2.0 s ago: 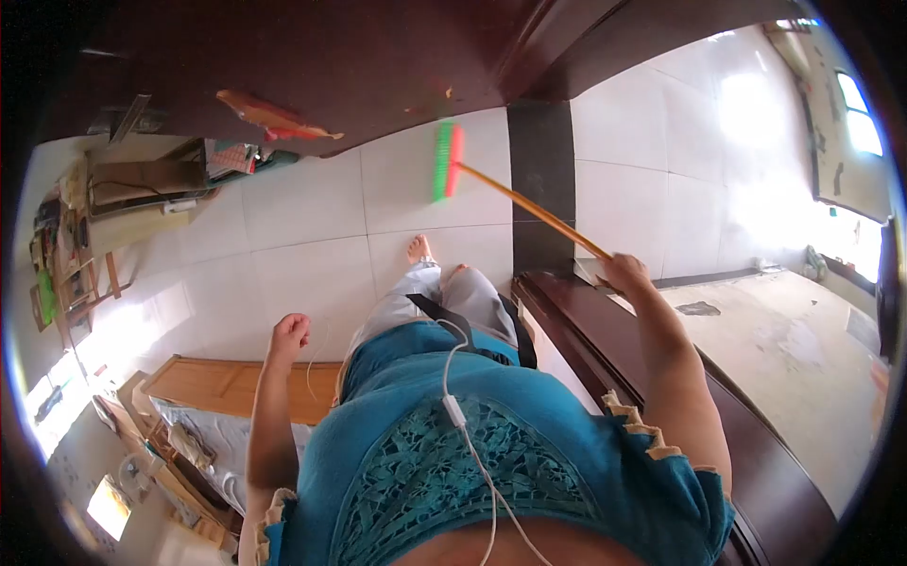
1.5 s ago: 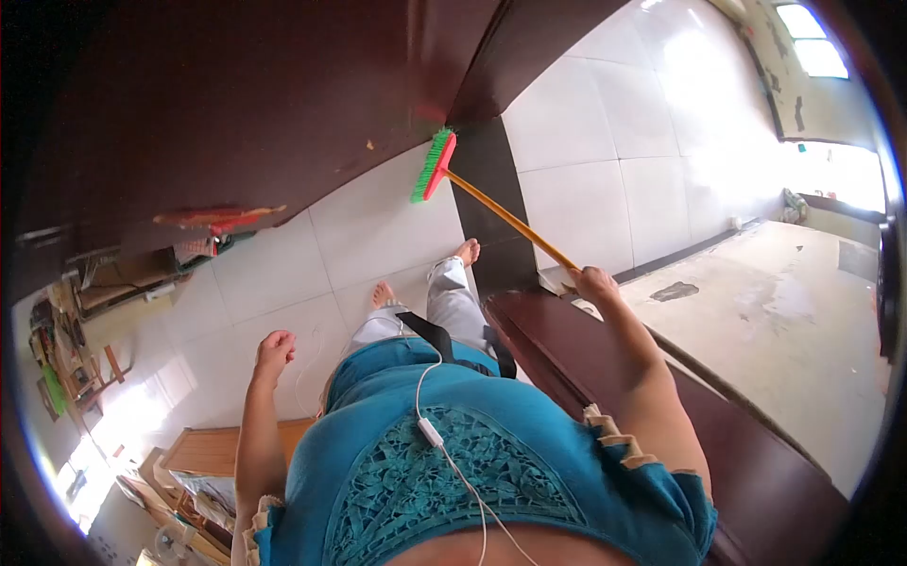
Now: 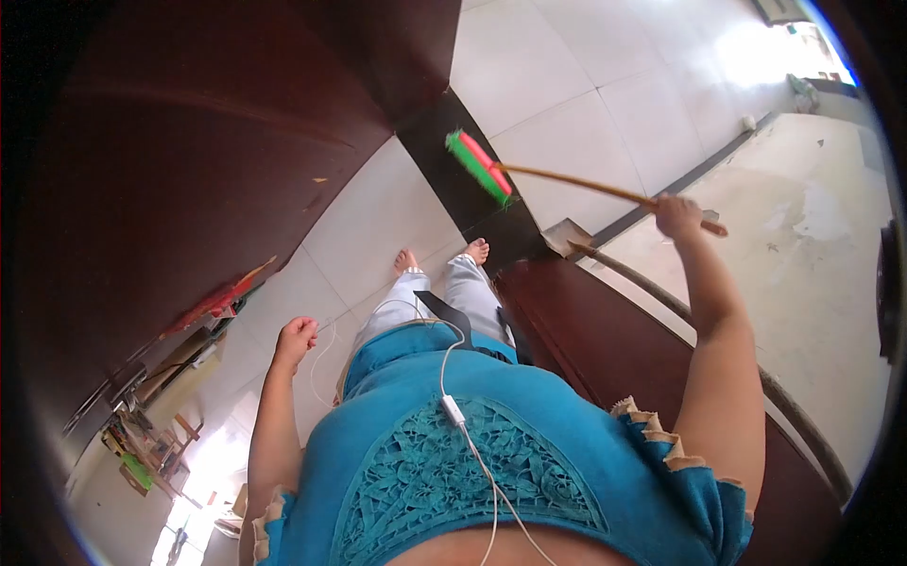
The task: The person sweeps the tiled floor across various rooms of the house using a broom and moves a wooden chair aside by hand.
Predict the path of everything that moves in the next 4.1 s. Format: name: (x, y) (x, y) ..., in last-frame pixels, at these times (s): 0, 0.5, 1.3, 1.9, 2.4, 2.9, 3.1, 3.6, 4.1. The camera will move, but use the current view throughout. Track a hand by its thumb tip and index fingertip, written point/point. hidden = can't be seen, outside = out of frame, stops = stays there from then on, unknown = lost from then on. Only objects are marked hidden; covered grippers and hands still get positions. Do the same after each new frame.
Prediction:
broom with orange handle and red-green head: (578, 183) (585, 169) (594, 85) (633, 116) (569, 93) (614, 80) (667, 102) (640, 83) (721, 74)
left hand: (314, 325)/(316, 326) (336, 294)/(338, 296) (347, 145)/(348, 150) (362, 131)/(363, 136) (375, 114)/(376, 120) (395, 96)/(394, 100) (417, 87)/(416, 91) (555, 38)/(552, 43) (549, 12)/(546, 17)
right hand: (657, 209)/(663, 208) (659, 180)/(667, 177) (669, 104)/(677, 105) (699, 197)/(704, 206) (551, 142)/(553, 145) (632, 150)/(634, 156) (669, 146)/(670, 152) (674, 150)/(671, 154) (720, 98)/(722, 100)

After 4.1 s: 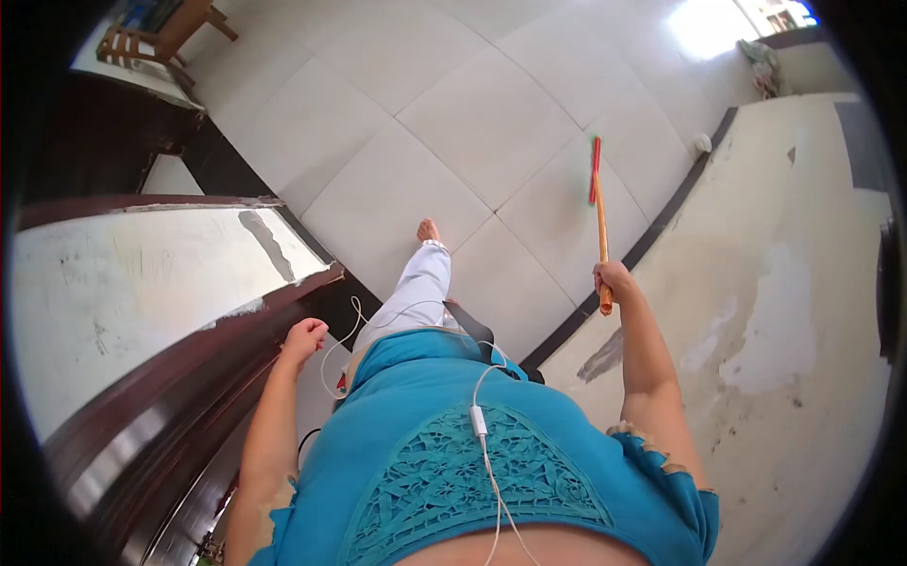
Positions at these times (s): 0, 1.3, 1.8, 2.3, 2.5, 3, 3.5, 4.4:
broom with orange handle and red-green head: (601, 224) (560, 46) outside outside outside outside outside outside
left hand: (325, 327)/(326, 331) (429, 66)/(428, 73) (388, 58)/(389, 67) outside outside outside (456, 4)/(458, 10) (465, 85)/(468, 92)
right hand: (594, 270)/(596, 274) (621, 97)/(621, 100) (589, 26)/(596, 29) outside outside (647, 1)/(650, 2) (598, 4)/(599, 7) outside

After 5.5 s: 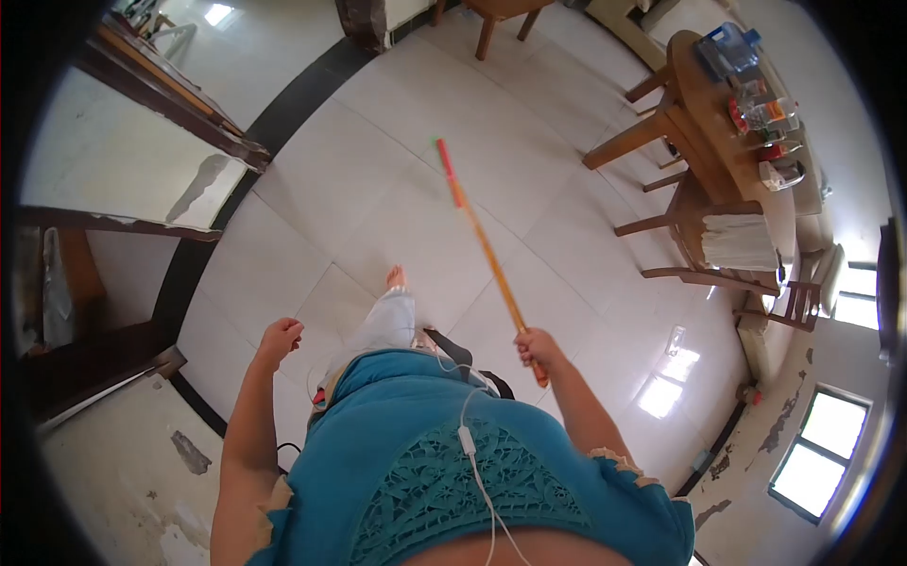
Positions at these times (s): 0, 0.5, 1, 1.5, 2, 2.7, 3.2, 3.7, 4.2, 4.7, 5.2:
broom with orange handle and red-green head: (492, 259) (547, 195) (583, 186) (618, 193) (600, 104) (615, 78) (643, 46) (620, 0) outside outside outside
left hand: (300, 327)/(303, 331) (300, 219)/(301, 224) (376, 126)/(375, 133) (464, 106)/(460, 113) (445, 75)/(443, 81) (453, 16)/(450, 21) outside outside outside outside outside
right hand: (516, 341)/(519, 342) (543, 251)/(545, 253) (594, 259)/(601, 262) (625, 251)/(628, 253) (612, 141)/(616, 143) (609, 97)/(610, 98) (642, 61)/(644, 63) (643, 13)/(645, 16) (630, 8)/(632, 9) outside outside

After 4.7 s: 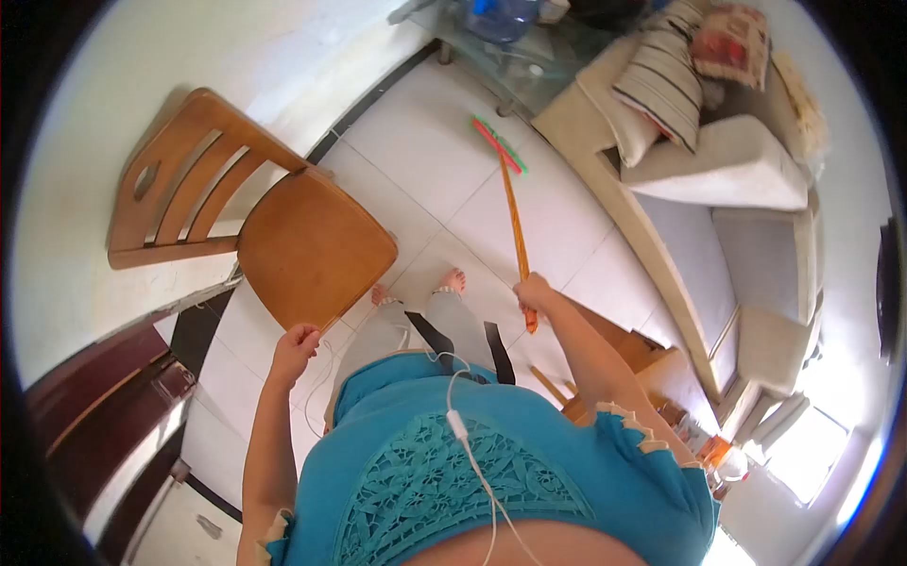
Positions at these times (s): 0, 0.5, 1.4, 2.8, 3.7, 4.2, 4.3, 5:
broom with orange handle and red-green head: (513, 215) (430, 170) (433, 157) (468, 85) (469, 124) (453, 151) (443, 159) (417, 192)
left hand: (316, 335)/(319, 335) (304, 330)/(307, 332) (354, 217)/(355, 219) (350, 217)/(315, 209) (347, 217)/(316, 213) (329, 229)/(311, 219) (324, 237)/(309, 227) (289, 303)/(290, 299)
right hand: (518, 292)/(524, 297) (447, 242)/(454, 242) (408, 230)/(409, 236) (468, 91)/(458, 98) (469, 163)/(466, 175) (462, 211)/(460, 229) (460, 226)/(459, 243) (482, 261)/(490, 278)

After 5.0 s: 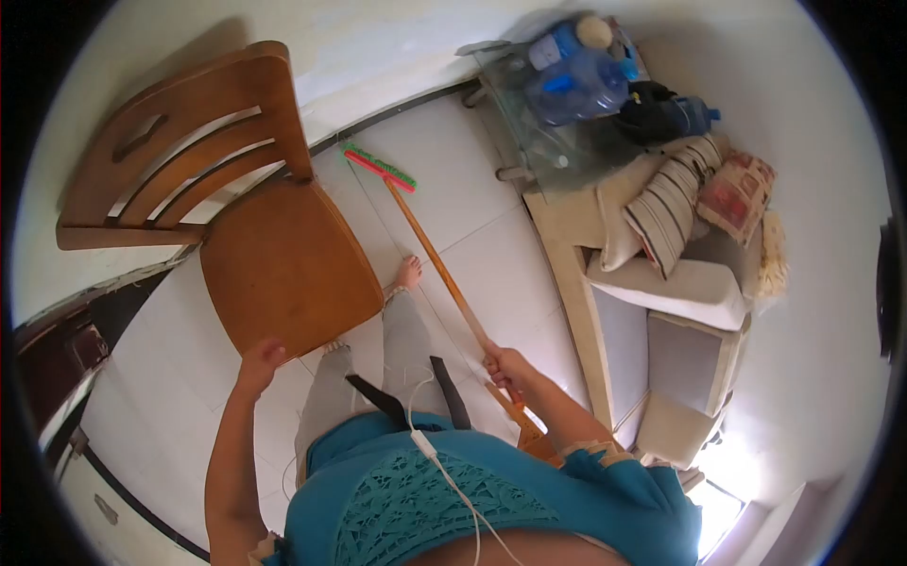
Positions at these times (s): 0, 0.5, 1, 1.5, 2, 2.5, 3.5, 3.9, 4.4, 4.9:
broom with orange handle and red-green head: (437, 260) (462, 340) (592, 313) (605, 229) (551, 262) (527, 346) (527, 274) (446, 282) (495, 291) (548, 176)
left hand: (282, 352)/(279, 343) (269, 366)/(268, 356) (389, 348)/(382, 340) (439, 350)/(424, 344) (413, 379)/(401, 369) (305, 424)/(303, 413) (376, 434)/(366, 421) (341, 467)/(334, 454) (316, 436)/(312, 422) (385, 368)/(380, 359)
right hand: (486, 349)/(490, 366) (483, 411)/(479, 432) (579, 354)/(581, 367) (592, 247)/(586, 254) (527, 305)/(520, 311) (542, 408)/(543, 415) (520, 335)/(520, 338) (488, 353)/(489, 342) (543, 345)/(552, 350) (562, 234)/(571, 239)

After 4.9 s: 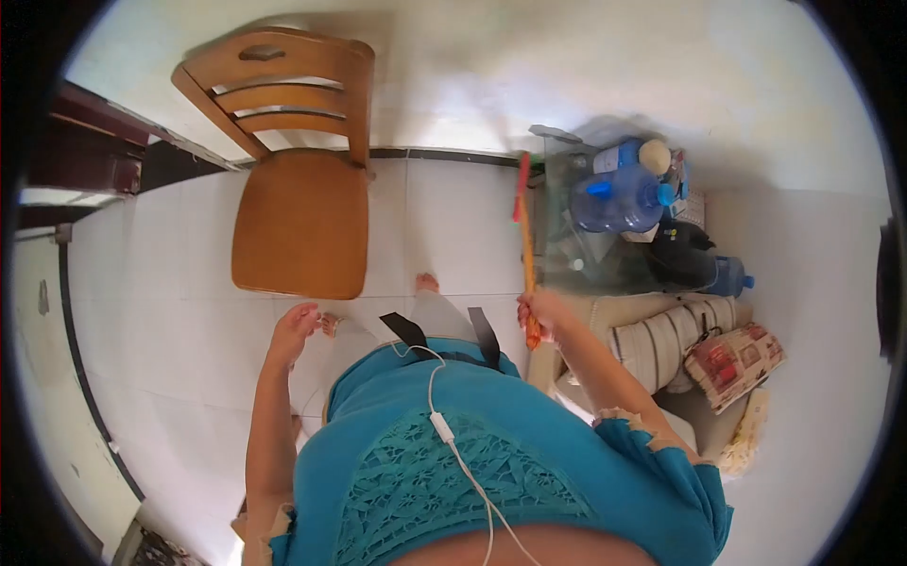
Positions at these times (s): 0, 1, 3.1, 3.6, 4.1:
broom with orange handle and red-green head: (527, 243) (469, 288) (330, 416) (327, 399) (348, 394)
left hand: (313, 313)/(316, 309) (364, 419)/(363, 409) (345, 395)/(349, 395) (350, 403)/(350, 397) (377, 397)/(377, 392)
right hand: (518, 298)/(523, 306) (536, 321)/(543, 323) (339, 270)/(344, 266) (319, 132)/(321, 128) (346, 146)/(349, 143)

